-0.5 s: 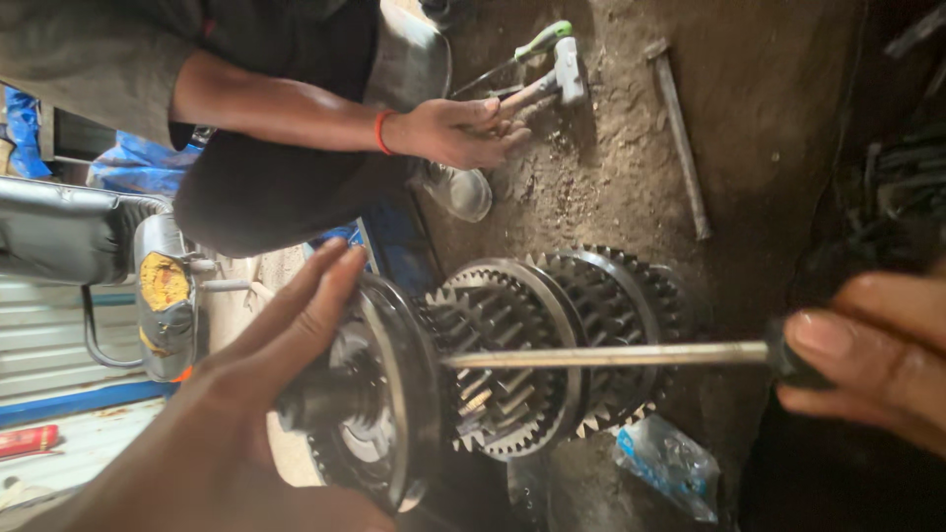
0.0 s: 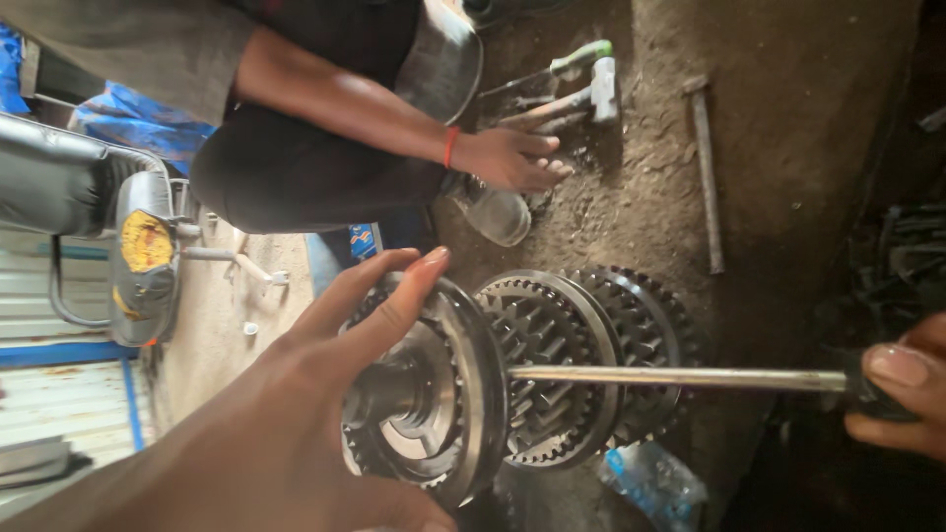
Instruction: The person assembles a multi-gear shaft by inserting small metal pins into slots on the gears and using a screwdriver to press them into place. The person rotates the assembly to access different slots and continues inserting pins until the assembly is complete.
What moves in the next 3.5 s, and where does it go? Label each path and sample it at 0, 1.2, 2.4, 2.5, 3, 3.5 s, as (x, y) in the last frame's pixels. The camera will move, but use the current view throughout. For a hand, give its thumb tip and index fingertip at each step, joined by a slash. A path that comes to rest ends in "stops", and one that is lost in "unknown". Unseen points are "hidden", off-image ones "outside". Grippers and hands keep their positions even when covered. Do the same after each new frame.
black-handled screwdriver: (754, 380) (447, 339) (487, 438) (506, 420) (405, 356) (377, 338)
steel multi-gear shaft assembly: (517, 372) (407, 448) (367, 409) (418, 404) (483, 426) (434, 404)
left hand: outside/(422, 267) outside/(415, 224) (113, 411)/(178, 311) (255, 422)/(351, 356) outside (378, 351)/(396, 323)
right hand: (885, 359)/(871, 369) (433, 411)/(465, 363) (451, 451)/(514, 375) (471, 454)/(527, 380) (501, 472)/(536, 414) (433, 477)/(471, 391)

